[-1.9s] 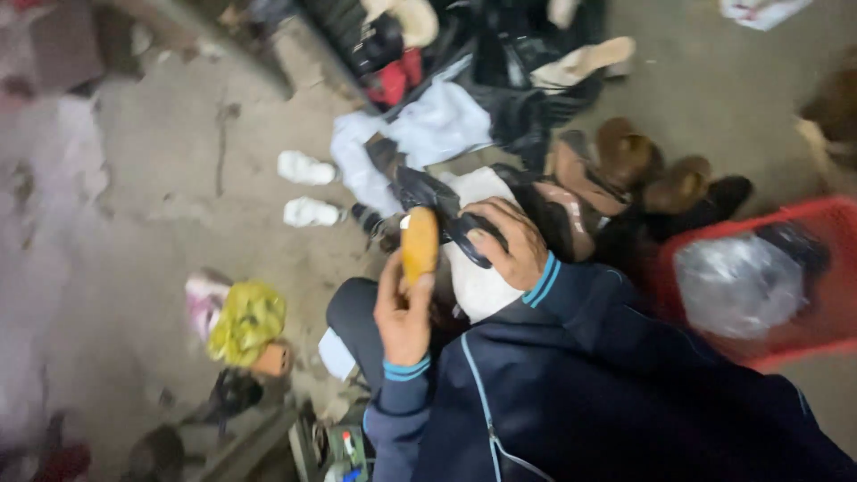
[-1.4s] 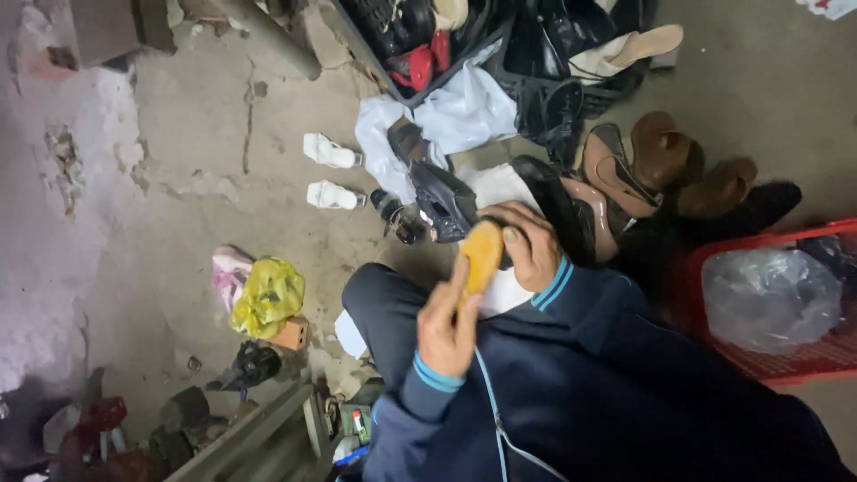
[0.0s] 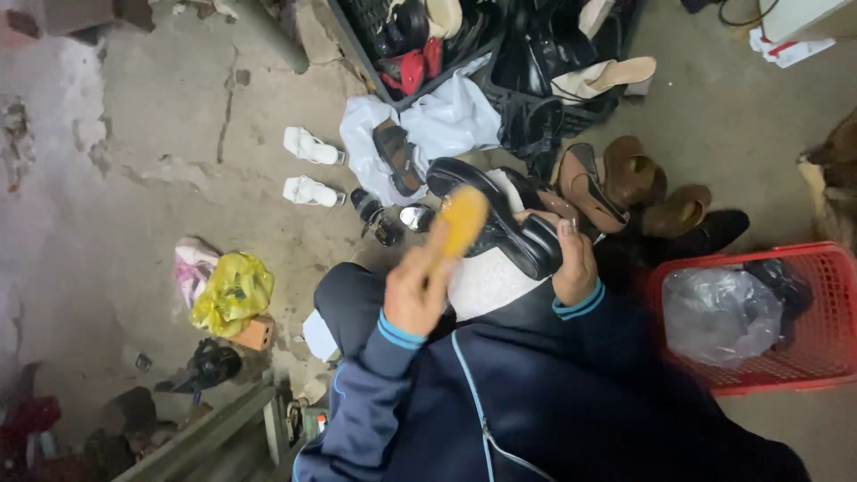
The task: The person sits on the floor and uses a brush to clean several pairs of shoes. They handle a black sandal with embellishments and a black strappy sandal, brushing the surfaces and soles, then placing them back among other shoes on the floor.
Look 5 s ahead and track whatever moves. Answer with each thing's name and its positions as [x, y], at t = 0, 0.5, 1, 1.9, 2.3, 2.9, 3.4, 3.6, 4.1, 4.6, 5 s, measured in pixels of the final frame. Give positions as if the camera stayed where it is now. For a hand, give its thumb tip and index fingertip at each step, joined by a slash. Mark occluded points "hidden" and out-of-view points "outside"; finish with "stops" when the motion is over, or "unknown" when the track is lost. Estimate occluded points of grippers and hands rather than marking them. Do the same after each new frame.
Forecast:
yellow wooden shoe brush: [461, 224] [437, 210] [450, 210] [444, 251] [455, 304] [456, 303] [450, 300] [458, 273] [431, 284] [453, 264] [442, 259]
black embellished slide sandal: [498, 217] [507, 223] [529, 217] [506, 206] [459, 212] [452, 218] [437, 223] [455, 199] [429, 226] [432, 209] [461, 243]
left hand: [452, 259]/[446, 225] [437, 238]/[424, 204] [450, 241]/[440, 211] [446, 282]/[434, 253] [444, 287]/[444, 252] [442, 276]/[442, 248] [431, 264]/[442, 252] [457, 293]/[448, 263] [418, 263]/[414, 238] [455, 312]/[436, 275] [442, 302]/[431, 270]
right hand: [565, 220]/[523, 212] [575, 210]/[535, 200] [589, 189]/[546, 202] [576, 204]/[537, 200] [526, 264]/[493, 227] [518, 283]/[486, 239] [503, 268]/[471, 237] [517, 226]/[489, 203] [486, 236]/[458, 219] [493, 257]/[458, 206] [518, 280]/[476, 230]

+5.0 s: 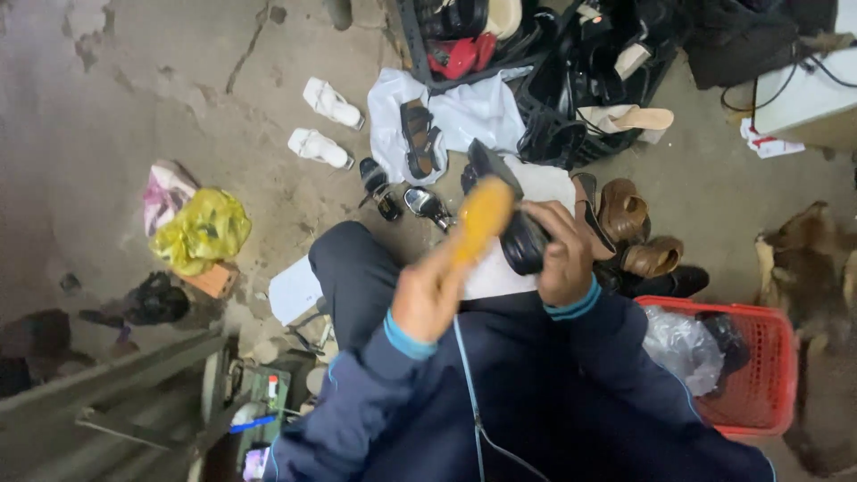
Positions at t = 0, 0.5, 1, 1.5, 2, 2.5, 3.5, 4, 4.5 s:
yellow wooden shoe brush: [481, 222] [524, 230] [604, 259] [568, 254] [539, 237] [499, 219] [471, 183] [478, 254] [523, 280]
black embellished slide sandal: [509, 208] [528, 227] [542, 206] [552, 205] [561, 219] [558, 234] [565, 229] [561, 228] [565, 241]
left hand: [470, 263]/[467, 231] [506, 271]/[510, 251] [566, 296]/[583, 265] [518, 284]/[531, 272] [514, 272]/[515, 258] [484, 254]/[483, 223] [457, 217]/[453, 190] [461, 281]/[463, 252] [489, 303]/[496, 289]
right hand: [565, 248]/[519, 203] [618, 255]/[562, 225] [659, 205]/[571, 192] [626, 233]/[588, 230] [623, 246]/[587, 235] [633, 229]/[608, 219] [636, 216]/[619, 203] [627, 207]/[611, 207] [640, 239]/[602, 229]

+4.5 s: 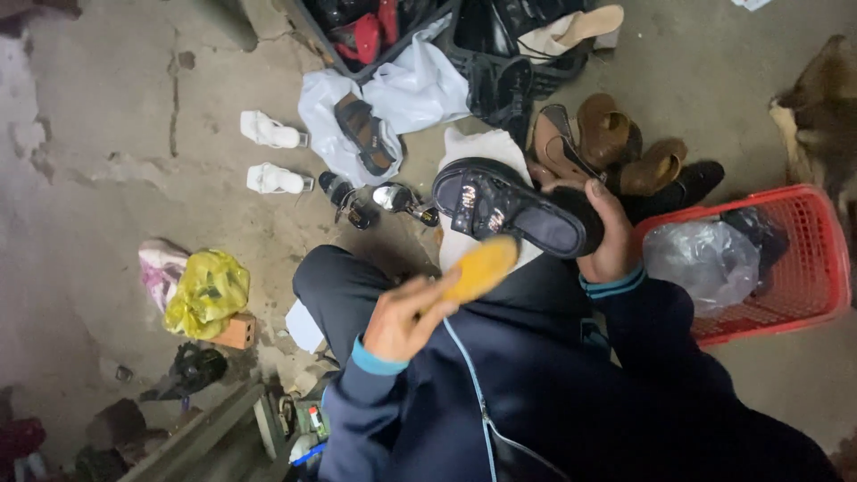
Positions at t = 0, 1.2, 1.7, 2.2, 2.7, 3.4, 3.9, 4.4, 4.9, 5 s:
yellow wooden shoe brush: [481, 269] [459, 226] [469, 227] [420, 206] [465, 212] [518, 256] [493, 273] [447, 220] [449, 227] [455, 236]
black embellished slide sandal: [516, 210] [489, 224] [491, 226] [491, 199] [480, 181] [480, 174] [482, 185] [474, 209] [477, 225] [483, 239]
left hand: [453, 305]/[457, 287] [432, 273]/[435, 262] [444, 276]/[450, 264] [426, 244]/[409, 225] [455, 263]/[451, 251] [491, 298]/[486, 272] [472, 317]/[465, 287] [434, 271]/[426, 239] [441, 271]/[431, 242] [444, 284]/[435, 254]
right hand: [594, 183]/[551, 183] [541, 235]/[509, 216] [542, 247]/[516, 227] [581, 189]/[525, 179] [554, 179]/[519, 170] [564, 187]/[518, 187] [581, 224]/[522, 183] [532, 257]/[491, 208] [531, 201]/[538, 169] [502, 169]/[531, 130]

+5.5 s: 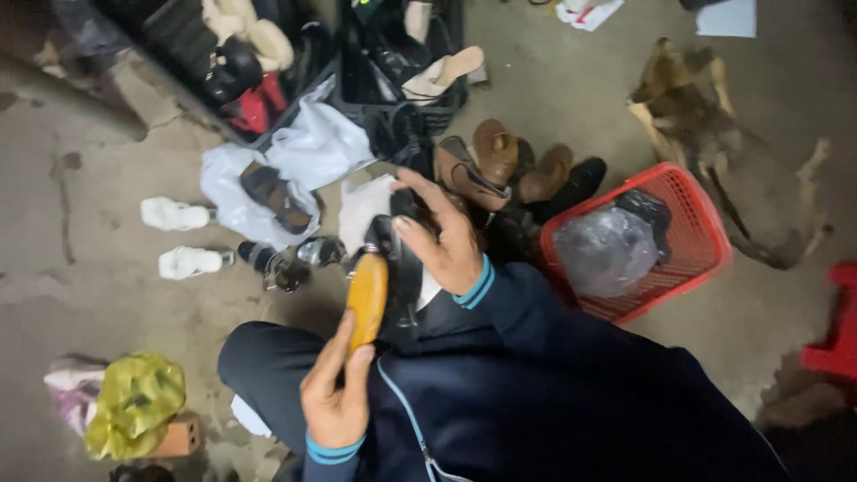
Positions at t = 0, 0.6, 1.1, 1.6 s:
yellow wooden shoe brush: [367, 301] [389, 274] [347, 276] [343, 276]
black embellished slide sandal: [402, 265] [378, 231] [395, 238] [404, 256]
left hand: [365, 350]/[349, 319] [384, 320]/[371, 289] [353, 318]/[331, 293] [343, 324]/[326, 298]
right hand: [400, 219]/[401, 173] [426, 220]/[435, 183] [425, 231]/[435, 191] [429, 259]/[431, 212]

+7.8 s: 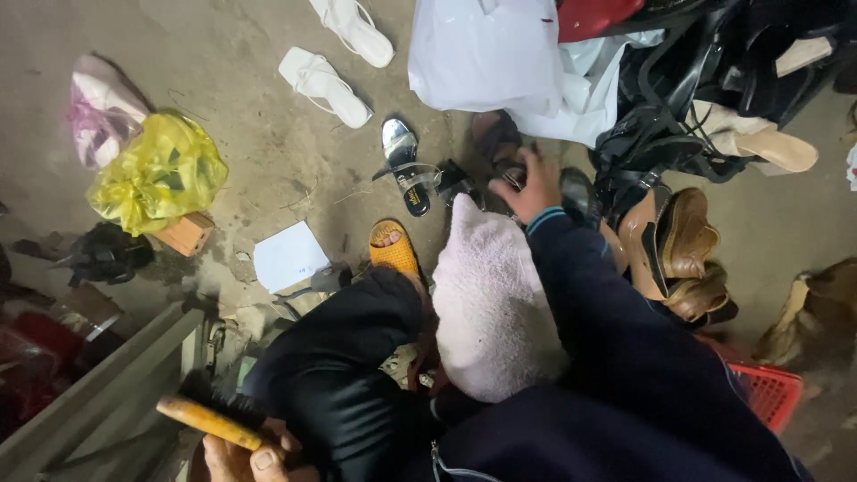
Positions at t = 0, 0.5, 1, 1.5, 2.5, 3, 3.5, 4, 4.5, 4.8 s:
yellow wooden shoe brush: [214, 418] [231, 407] [250, 393] [319, 406] [525, 337] [472, 348] [649, 463] [521, 370] [495, 333] [434, 332]
black strappy sandal with brown insole: [499, 147] [556, 181] [576, 296] [574, 351] [579, 343] [615, 365] [583, 349] [582, 385] [609, 347] [592, 346]
left hand: [273, 451]/[242, 447] [281, 443]/[220, 429] [287, 441]/[237, 425] [351, 448]/[318, 432] [501, 384]/[499, 358] [472, 400]/[465, 375] outside/[604, 469] [501, 428]/[508, 402] [480, 374]/[475, 348] [426, 377]/[408, 351]
right hand: [501, 177]/[523, 152] [576, 190]/[581, 177] [597, 346]/[608, 286] [579, 394]/[610, 355] [585, 389]/[641, 346] [624, 409]/[701, 352] [606, 393]/[665, 357] [616, 413]/[649, 407] [618, 402]/[671, 355] [603, 406]/[649, 356]

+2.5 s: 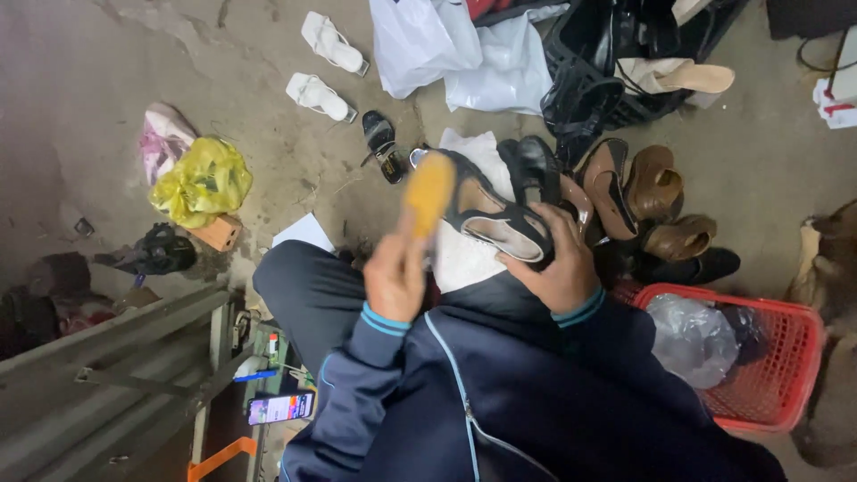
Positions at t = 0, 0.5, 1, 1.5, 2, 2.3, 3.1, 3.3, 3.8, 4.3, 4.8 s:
yellow wooden shoe brush: [428, 195] [379, 195] [504, 242] [412, 201] [405, 195] [358, 198] [361, 232] [363, 223] [317, 232] [365, 200] [331, 198]
black strappy sandal with brown insole: [485, 210] [496, 201] [475, 198] [474, 222] [503, 202] [490, 204] [477, 214] [482, 212] [470, 210] [462, 225] [442, 217]
left hand: [418, 241]/[410, 215] [386, 243]/[377, 220] [469, 279]/[473, 255] [406, 256]/[409, 234] [401, 236]/[390, 209] [357, 240]/[339, 215] [363, 273]/[344, 248] [362, 266]/[346, 242] [355, 257]/[337, 245] [393, 232]/[393, 237] [366, 234]/[370, 233]
right hand: [500, 254]/[535, 203] [513, 240]/[557, 173] [505, 239]/[533, 186] [513, 252]/[517, 218] [521, 251]/[553, 199] [508, 256]/[536, 203] [527, 251]/[528, 196] [546, 252]/[549, 195] [534, 232]/[534, 183] [515, 226]/[518, 175] [505, 218]/[506, 170]

